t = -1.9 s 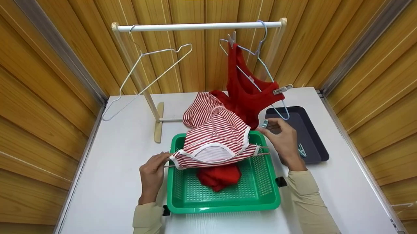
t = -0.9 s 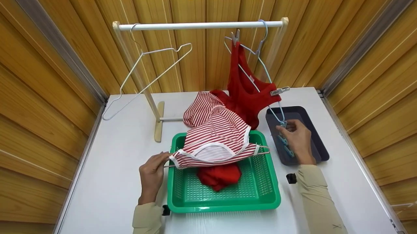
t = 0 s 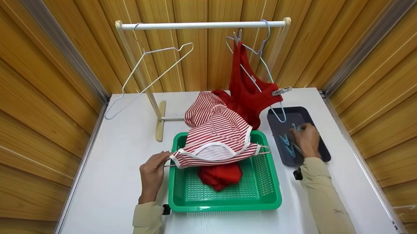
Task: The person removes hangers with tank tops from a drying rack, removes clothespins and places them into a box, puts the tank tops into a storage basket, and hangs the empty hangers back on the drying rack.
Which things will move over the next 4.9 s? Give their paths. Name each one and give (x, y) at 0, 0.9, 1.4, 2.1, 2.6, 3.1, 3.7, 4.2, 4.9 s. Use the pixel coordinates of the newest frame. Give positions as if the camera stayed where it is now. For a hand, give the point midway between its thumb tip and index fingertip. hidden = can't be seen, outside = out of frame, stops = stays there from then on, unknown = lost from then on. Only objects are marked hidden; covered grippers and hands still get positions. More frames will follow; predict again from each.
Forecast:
mint green clothespin: (296, 128) (290, 136) (291, 137) stops
pink wire hanger: (218, 141) (218, 141) (218, 140) (218, 141) (218, 140) (219, 139) (220, 139) (221, 138) (226, 134)
left hand: (172, 157) (173, 156) (173, 156) (174, 154) (175, 154) (176, 154) (181, 154) (180, 155) (176, 157)
right hand: (300, 130) (297, 139) (291, 131) (261, 132) (244, 143) (245, 145) (247, 146) (248, 146) (253, 144)

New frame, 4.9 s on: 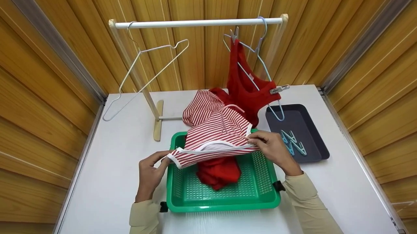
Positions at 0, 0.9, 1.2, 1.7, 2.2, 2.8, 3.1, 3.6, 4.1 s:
pink wire hanger: (224, 133) (226, 131) (227, 129) (228, 128) (230, 127) (232, 125) (228, 128) (221, 132) (217, 135)
left hand: (175, 156) (173, 155) (172, 154) (169, 153) (168, 153) (169, 153) (171, 153) (167, 149) (177, 143)
right hand: (251, 143) (254, 141) (256, 139) (260, 138) (262, 137) (262, 135) (261, 135) (259, 136) (252, 138)

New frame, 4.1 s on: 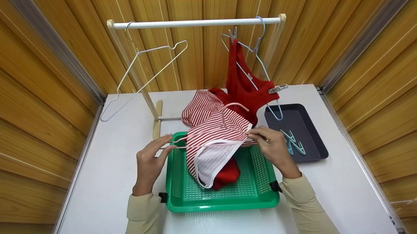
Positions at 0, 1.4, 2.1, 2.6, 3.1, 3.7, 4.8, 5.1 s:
pink wire hanger: (216, 135) (211, 138) (197, 134) (183, 122) (174, 102) (170, 90) (165, 83) (162, 80)
left hand: (176, 143) (176, 148) (163, 149) (152, 145) (148, 134) (148, 126) (146, 120) (146, 119)
right hand: (251, 138) (252, 137) (261, 133) (257, 138) (243, 144) (233, 124) (226, 121) (227, 119)

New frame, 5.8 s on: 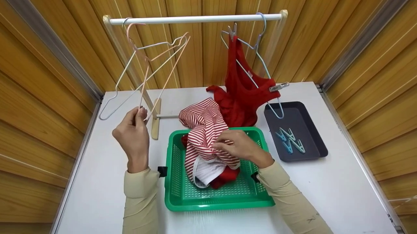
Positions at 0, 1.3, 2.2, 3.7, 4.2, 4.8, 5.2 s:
red and white striped tank top: (207, 139) (209, 136) (210, 150) (214, 169) (214, 171) (219, 171) (219, 171)
pink wire hanger: (158, 68) (159, 62) (160, 62) (166, 64) stops
left hand: (146, 110) (148, 101) (149, 99) (153, 96) (148, 94) (157, 91) (170, 94)
right hand: (217, 147) (225, 116) (215, 143) (221, 152) (221, 158) (243, 138) (259, 139)

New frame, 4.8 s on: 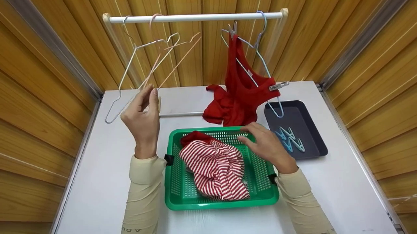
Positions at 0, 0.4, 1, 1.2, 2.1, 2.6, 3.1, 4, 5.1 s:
left hand: (157, 89) (170, 92) (179, 94) (185, 93) (215, 88) (230, 95) (246, 94) (267, 96) (276, 95)
right hand: (243, 137) (259, 137) (266, 144) stops

